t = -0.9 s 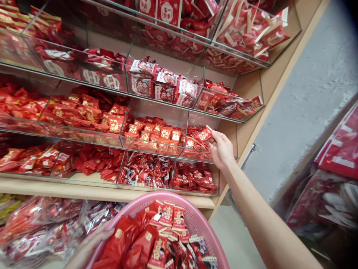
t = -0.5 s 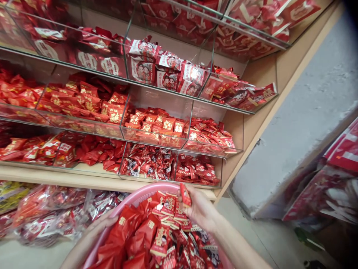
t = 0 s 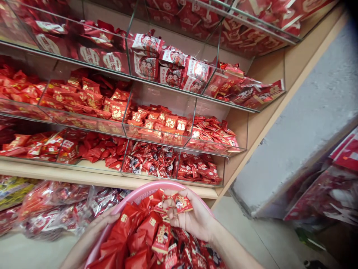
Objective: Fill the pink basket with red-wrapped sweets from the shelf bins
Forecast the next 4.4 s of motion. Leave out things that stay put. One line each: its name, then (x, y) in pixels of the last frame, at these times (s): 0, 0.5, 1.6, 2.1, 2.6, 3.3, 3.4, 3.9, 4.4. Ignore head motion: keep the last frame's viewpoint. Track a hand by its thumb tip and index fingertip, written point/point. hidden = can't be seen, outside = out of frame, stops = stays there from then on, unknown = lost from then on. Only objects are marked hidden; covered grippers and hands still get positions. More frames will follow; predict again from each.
pink plastic basket: (157, 230) (158, 232) (158, 232) (158, 232) (159, 227) (162, 222) (162, 222) (161, 229) (159, 231)
red-wrapped sweet with gold print: (181, 203) (174, 224) hidden hidden (174, 232) (174, 232) (174, 232) (174, 232) hidden
red-wrapped sweet with gold print: hidden hidden hidden hidden hidden (195, 132) (195, 131) (188, 163) (171, 226)
right hand: (179, 192)/(169, 197) (168, 227)/(167, 210) (167, 240)/(167, 226) (178, 236)/(174, 236) (179, 204)/(184, 210) (194, 130)/(197, 127) (197, 127)/(197, 127) (201, 156)/(199, 159) (172, 211)/(176, 215)

